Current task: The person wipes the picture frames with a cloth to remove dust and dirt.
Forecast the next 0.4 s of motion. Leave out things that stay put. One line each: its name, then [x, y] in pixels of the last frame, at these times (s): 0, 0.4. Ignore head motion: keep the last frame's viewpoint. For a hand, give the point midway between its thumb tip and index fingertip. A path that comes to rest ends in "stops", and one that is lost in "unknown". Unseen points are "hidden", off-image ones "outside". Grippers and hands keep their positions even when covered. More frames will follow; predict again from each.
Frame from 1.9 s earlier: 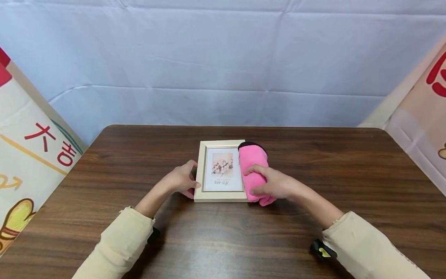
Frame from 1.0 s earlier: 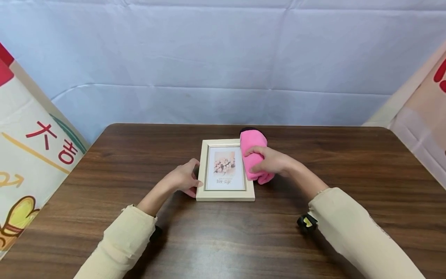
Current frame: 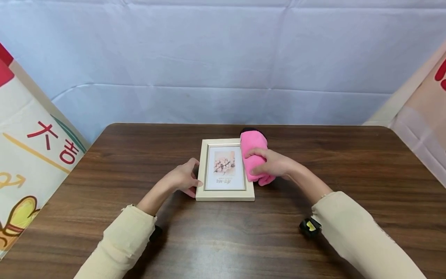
right hand: [254, 166] [255, 176]

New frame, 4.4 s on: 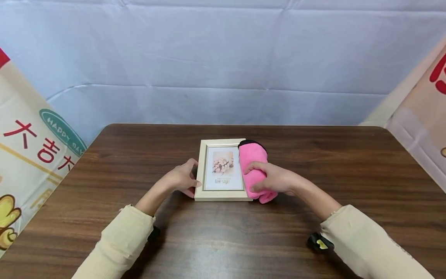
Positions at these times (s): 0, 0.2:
folded pink cloth: [256, 170] [248, 183]
left hand: [206, 175] [197, 184]
right hand: [253, 182] [246, 196]

